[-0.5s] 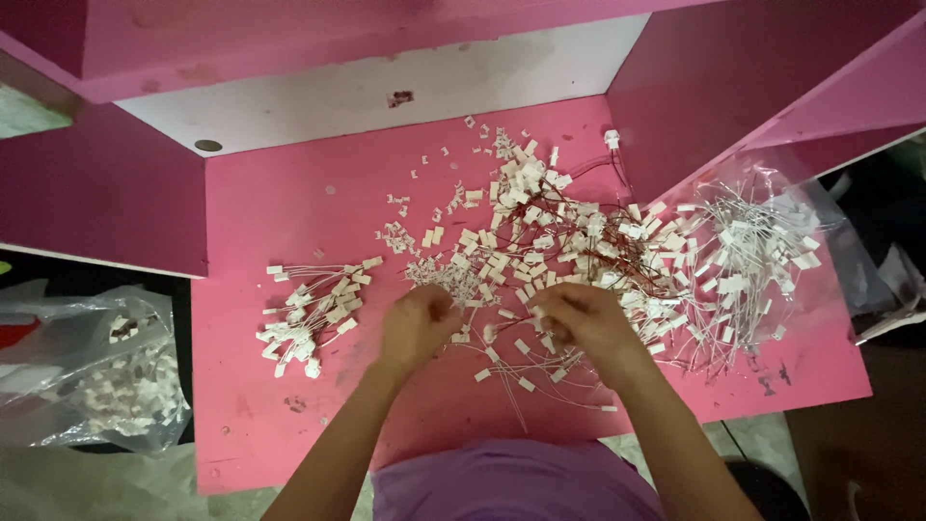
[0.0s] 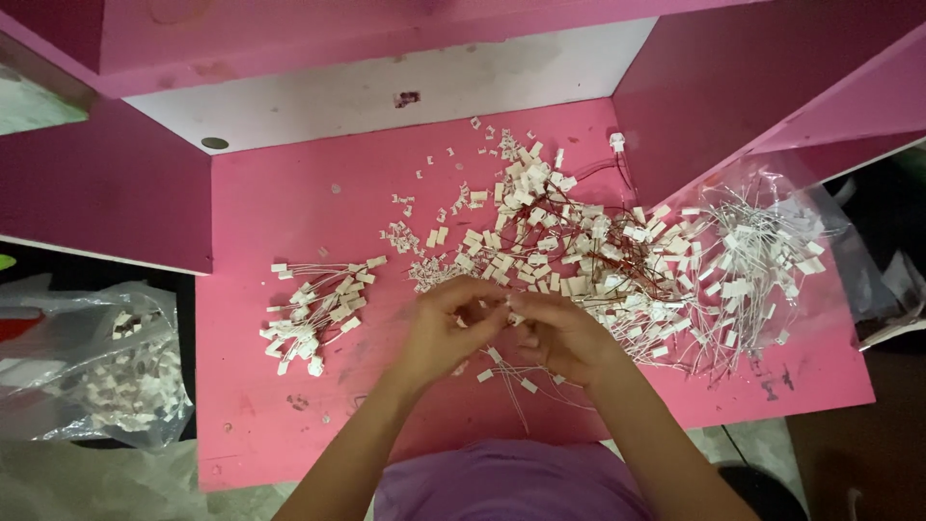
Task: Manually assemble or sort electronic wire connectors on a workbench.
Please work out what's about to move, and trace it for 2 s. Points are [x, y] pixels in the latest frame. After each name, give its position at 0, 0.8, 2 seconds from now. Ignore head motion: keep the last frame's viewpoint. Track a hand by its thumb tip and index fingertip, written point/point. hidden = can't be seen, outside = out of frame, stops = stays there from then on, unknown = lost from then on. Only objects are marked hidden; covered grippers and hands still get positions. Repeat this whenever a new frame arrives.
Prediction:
white plastic connector housing: [514, 317] [522, 299] [520, 303]
right hand: [515, 299]/[507, 309] [540, 287]/[528, 288] [537, 291]/[530, 291]

